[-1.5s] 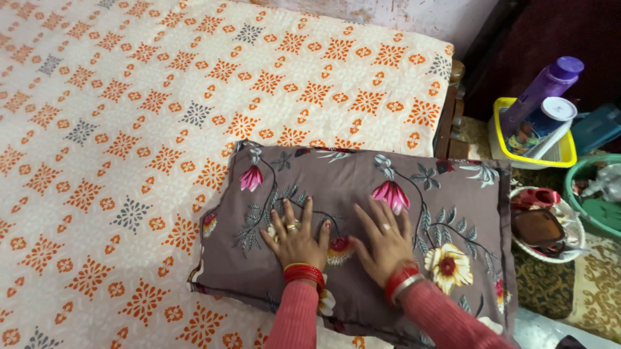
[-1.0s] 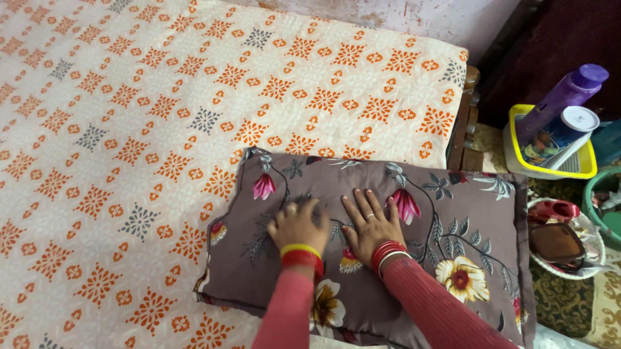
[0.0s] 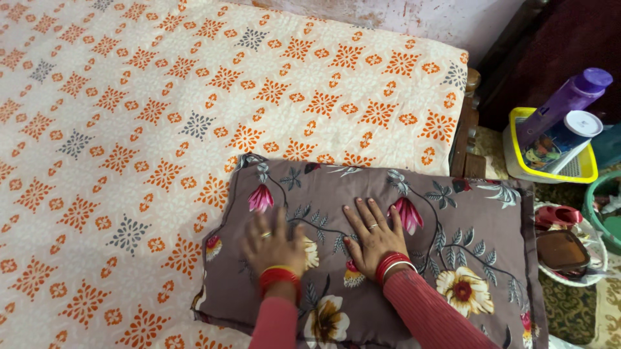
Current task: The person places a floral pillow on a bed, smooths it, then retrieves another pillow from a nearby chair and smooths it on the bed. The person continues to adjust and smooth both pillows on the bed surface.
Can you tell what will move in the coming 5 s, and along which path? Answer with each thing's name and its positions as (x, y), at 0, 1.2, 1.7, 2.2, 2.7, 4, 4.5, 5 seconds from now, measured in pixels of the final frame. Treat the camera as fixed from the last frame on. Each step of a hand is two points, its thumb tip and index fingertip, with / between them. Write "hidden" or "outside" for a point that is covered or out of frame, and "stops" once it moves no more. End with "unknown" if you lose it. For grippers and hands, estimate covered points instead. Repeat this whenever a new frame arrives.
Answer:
left hand: (299, 227)/(278, 207) (369, 240)/(350, 209) (373, 245)/(353, 215) (444, 303)/(418, 256) (451, 301)/(431, 260) (358, 234)/(338, 209) (310, 239)/(283, 222) (257, 251)/(229, 239)

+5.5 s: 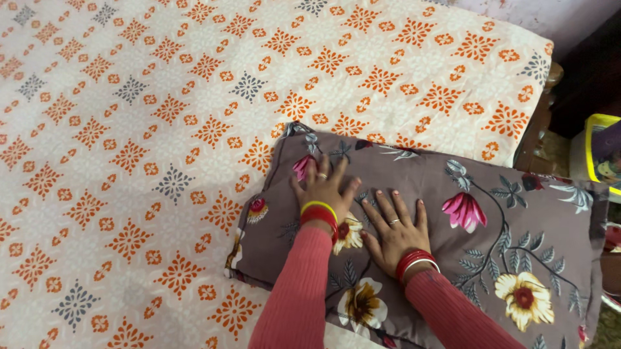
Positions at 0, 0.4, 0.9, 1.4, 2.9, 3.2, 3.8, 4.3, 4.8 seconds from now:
grey-brown floral pillow: (417, 240) (417, 240) (417, 240) (417, 240) (417, 240) (401, 247) (440, 241) (380, 232) (377, 231)
left hand: (357, 182)/(344, 159) (287, 135)/(265, 133) (284, 119)/(278, 116) (382, 227)/(363, 196) (370, 299)/(327, 288) (317, 273)/(326, 280) (358, 181)/(369, 198) (361, 245)/(353, 223) (380, 250)/(378, 223)
right hand: (364, 234)/(365, 200) (367, 237)/(368, 203) (369, 242)/(370, 208) (376, 233)/(368, 204) outside/(441, 307) outside/(415, 306) outside (422, 254)/(411, 222) (387, 248)/(382, 214)

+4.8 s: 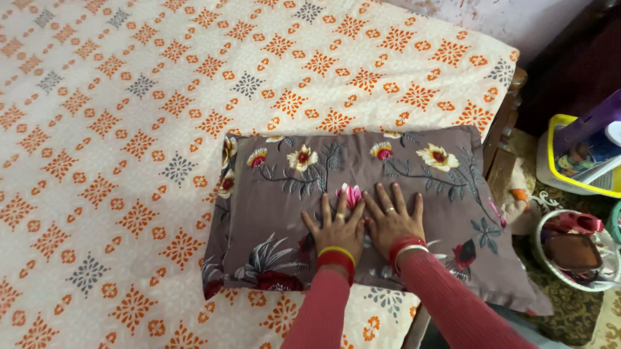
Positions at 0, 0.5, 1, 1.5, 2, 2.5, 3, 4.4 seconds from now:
left hand: (362, 222)/(362, 199) (359, 232)/(359, 206) (248, 203)/(234, 197) (251, 187)/(241, 191) (254, 137)/(248, 139) (240, 134)/(237, 137) (246, 147)/(234, 156) (313, 200)/(303, 180)
right hand: (369, 220)/(365, 191) (370, 231)/(369, 201) (323, 217)/(322, 188) (293, 203)/(294, 174) (293, 207)/(292, 177) (293, 185)/(295, 156) (291, 185)/(292, 156) (370, 210)/(384, 178)

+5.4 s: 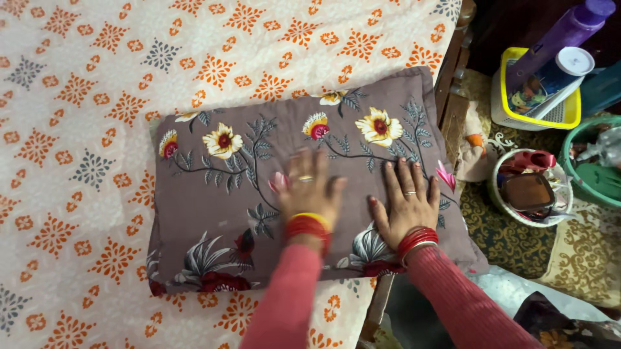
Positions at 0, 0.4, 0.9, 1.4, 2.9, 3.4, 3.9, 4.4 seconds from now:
grey-brown floral pillow: (306, 189) (306, 189) (306, 189) (306, 189) (306, 189) (313, 186) (298, 177) (248, 182)
left hand: (341, 180)/(320, 151) (312, 188)/(292, 160) (314, 186)/(295, 159) (368, 137)/(350, 112) (246, 233)/(216, 215) (273, 251)/(232, 277) (244, 197)/(266, 209) (210, 163)/(204, 143)
right hand: (375, 200)/(390, 163) (344, 177)/(354, 138) (341, 152)/(353, 116) (352, 165)/(352, 123) (307, 241)/(305, 200) (320, 276)/(312, 225) (337, 197)/(323, 153) (279, 128)/(259, 83)

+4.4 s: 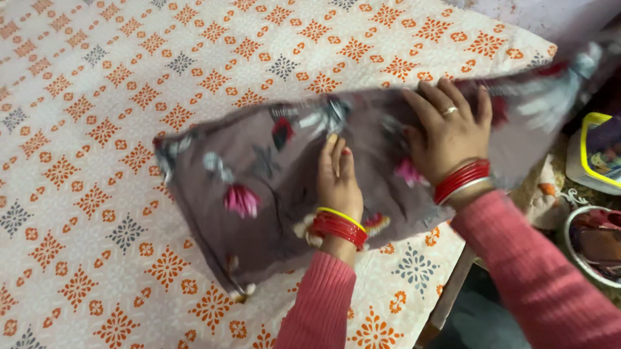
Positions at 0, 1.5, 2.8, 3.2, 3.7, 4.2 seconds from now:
left hand: (346, 147)/(337, 133) (336, 219)/(339, 221) (353, 208)/(343, 182) (362, 158)/(351, 138) (357, 166)/(344, 145) (354, 175)/(342, 154)
right hand: (410, 130)/(408, 93) (427, 181)/(431, 179) (359, 213)/(360, 184) (363, 162)/(359, 137) (398, 146)/(407, 116) (382, 112)/(387, 96)

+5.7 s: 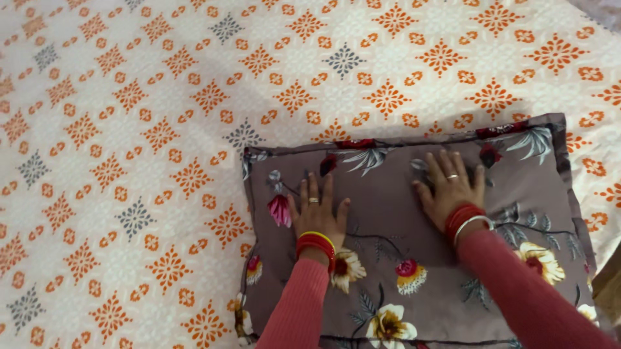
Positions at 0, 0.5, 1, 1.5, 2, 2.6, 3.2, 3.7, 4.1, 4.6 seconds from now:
left hand: (345, 197)/(324, 171) (231, 231)/(234, 230) (329, 272)/(320, 243) (330, 274)/(320, 245) (335, 290)/(325, 259) outside/(402, 334) outside outside outside outside
right hand: (413, 185)/(423, 154) (322, 249)/(322, 213) (349, 271)/(355, 237) (415, 281)/(441, 251) (424, 316)/(452, 286) outside/(486, 334) outside outside outside outside

